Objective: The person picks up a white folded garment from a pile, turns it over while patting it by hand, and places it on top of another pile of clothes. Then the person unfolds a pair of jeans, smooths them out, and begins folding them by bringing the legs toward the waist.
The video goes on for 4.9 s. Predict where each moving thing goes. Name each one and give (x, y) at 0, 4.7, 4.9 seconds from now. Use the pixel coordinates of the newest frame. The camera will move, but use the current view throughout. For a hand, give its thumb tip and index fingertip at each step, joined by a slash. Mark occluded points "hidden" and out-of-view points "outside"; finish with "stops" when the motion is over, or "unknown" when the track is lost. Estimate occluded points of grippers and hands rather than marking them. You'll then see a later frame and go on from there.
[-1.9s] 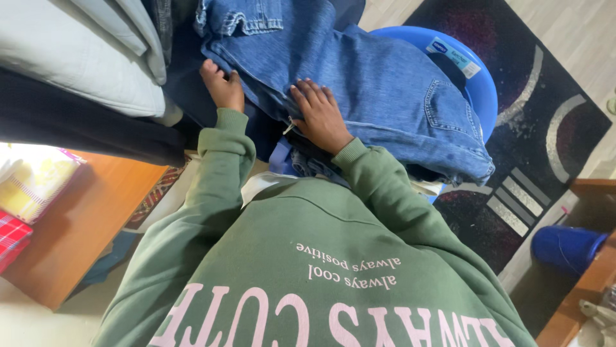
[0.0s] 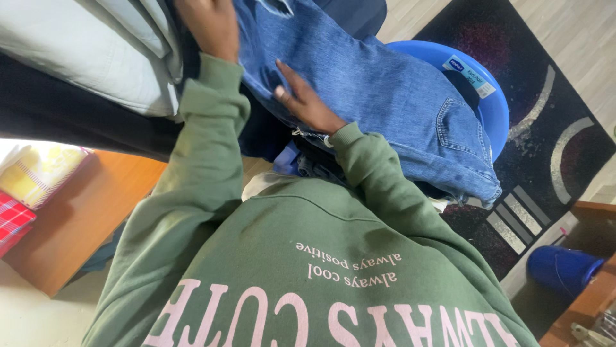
right hand: (281, 92)/(280, 63) (274, 64)/(257, 59) (271, 86)/(257, 84)

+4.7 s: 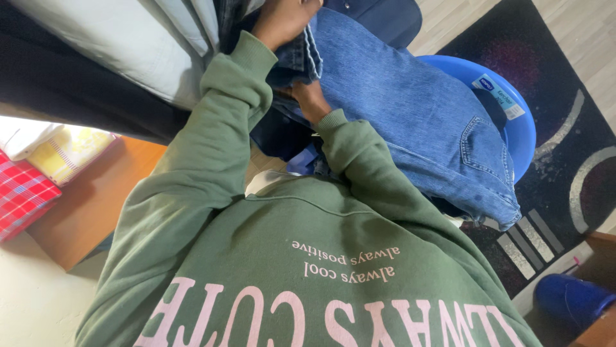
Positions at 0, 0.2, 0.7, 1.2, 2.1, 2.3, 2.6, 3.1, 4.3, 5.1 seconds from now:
blue denim jeans: (395, 111) (395, 108) (391, 107) (405, 103) (403, 101) (411, 103) (421, 110) (419, 112) (420, 113) (411, 111)
right hand: (297, 64)/(281, 58) (291, 85)/(278, 82) (285, 109)/(270, 118) (345, 43)/(344, 28) (344, 52)/(343, 45) (352, 45)/(343, 40) (330, 21)/(328, 19) (319, 16)/(319, 12) (313, 11)/(317, 4) (308, 2)/outside

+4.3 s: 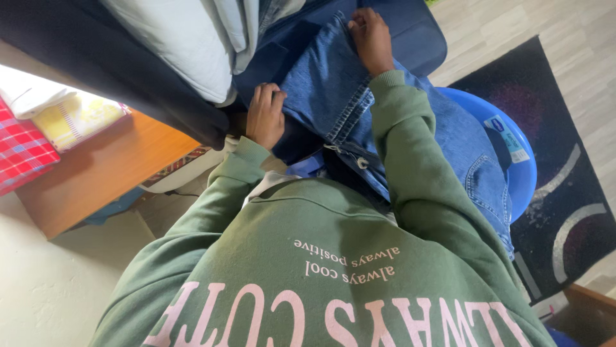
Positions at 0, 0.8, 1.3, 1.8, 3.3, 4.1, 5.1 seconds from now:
blue denim jeans: (443, 135) (434, 131) (437, 132) (427, 117) (408, 123) (404, 123) (403, 125)
left hand: (280, 111)/(286, 94) (275, 102)/(274, 98) (269, 103)/(270, 89) (276, 104)/(278, 77) (302, 117)/(313, 99) (297, 102)/(315, 89) (295, 112)/(305, 89)
right hand: (351, 23)/(356, 17) (348, 13)/(353, 10) (358, 18)/(367, 10) (356, 53)/(366, 58) (361, 71)/(388, 70) (335, 69)/(340, 59) (318, 90)/(344, 62)

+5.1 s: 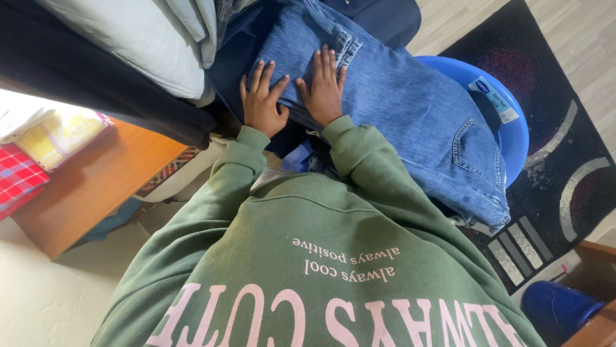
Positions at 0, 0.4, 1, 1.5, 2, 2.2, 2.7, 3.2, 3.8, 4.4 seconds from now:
blue denim jeans: (390, 106) (389, 107) (395, 110) (402, 110) (421, 122) (427, 126) (438, 128) (432, 125) (429, 124) (439, 126)
left hand: (279, 104)/(286, 79) (265, 80)/(258, 61) (292, 87)/(287, 73) (296, 74)/(300, 67) (366, 104)/(367, 83) (377, 126)/(391, 98) (377, 151)/(399, 128) (342, 133)/(362, 121) (323, 126)/(339, 110) (325, 133)/(328, 118)
right hand: (300, 79)/(323, 46) (302, 83)/(326, 53) (309, 80)/(338, 57) (324, 78)/(341, 61) (375, 86)/(355, 79) (415, 86)/(381, 78) (416, 99)/(408, 97) (401, 118)/(402, 114) (386, 128)/(405, 120) (408, 92)/(410, 73)

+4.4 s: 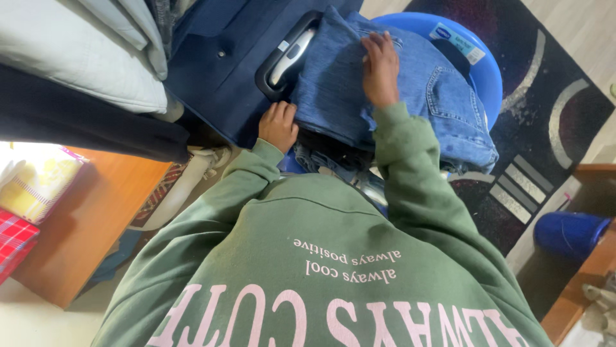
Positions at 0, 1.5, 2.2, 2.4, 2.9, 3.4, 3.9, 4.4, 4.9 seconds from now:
blue denim jeans: (406, 89) (356, 84) (409, 93) (407, 96) (387, 99) (406, 98) (395, 98) (393, 104) (400, 108)
left hand: (293, 121)/(292, 105) (294, 127)/(301, 110) (315, 84)/(306, 91) (319, 91)/(316, 94) (319, 107)/(320, 101) (314, 111)/(315, 102) (312, 113)/(310, 99) (314, 122)/(295, 100) (335, 115)/(343, 93)
right hand: (368, 59)/(366, 39) (345, 6)/(349, 2) (350, 70)/(367, 33) (354, 85)/(379, 54) (390, 70)/(407, 67) (386, 53)/(391, 54) (325, 97)/(351, 67) unknown

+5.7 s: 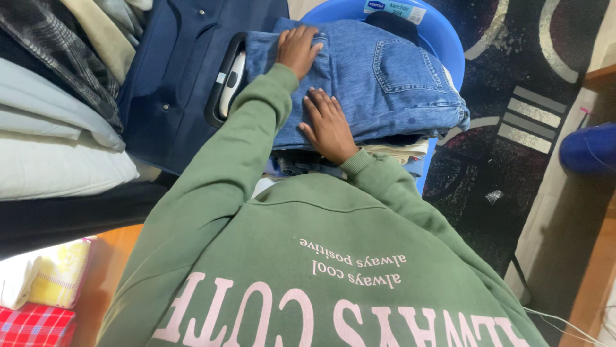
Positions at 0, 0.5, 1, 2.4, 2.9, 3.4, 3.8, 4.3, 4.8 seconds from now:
left hand: (319, 45)/(315, 30) (322, 37)/(315, 34) (314, 35)/(304, 34) (325, 79)/(326, 47) (323, 74)/(323, 44) (294, 60)/(276, 34) (278, 66)/(274, 42) (281, 126)/(282, 102) (265, 123)/(251, 107)
right hand: (301, 126)/(307, 96) (300, 147)/(301, 102) stops

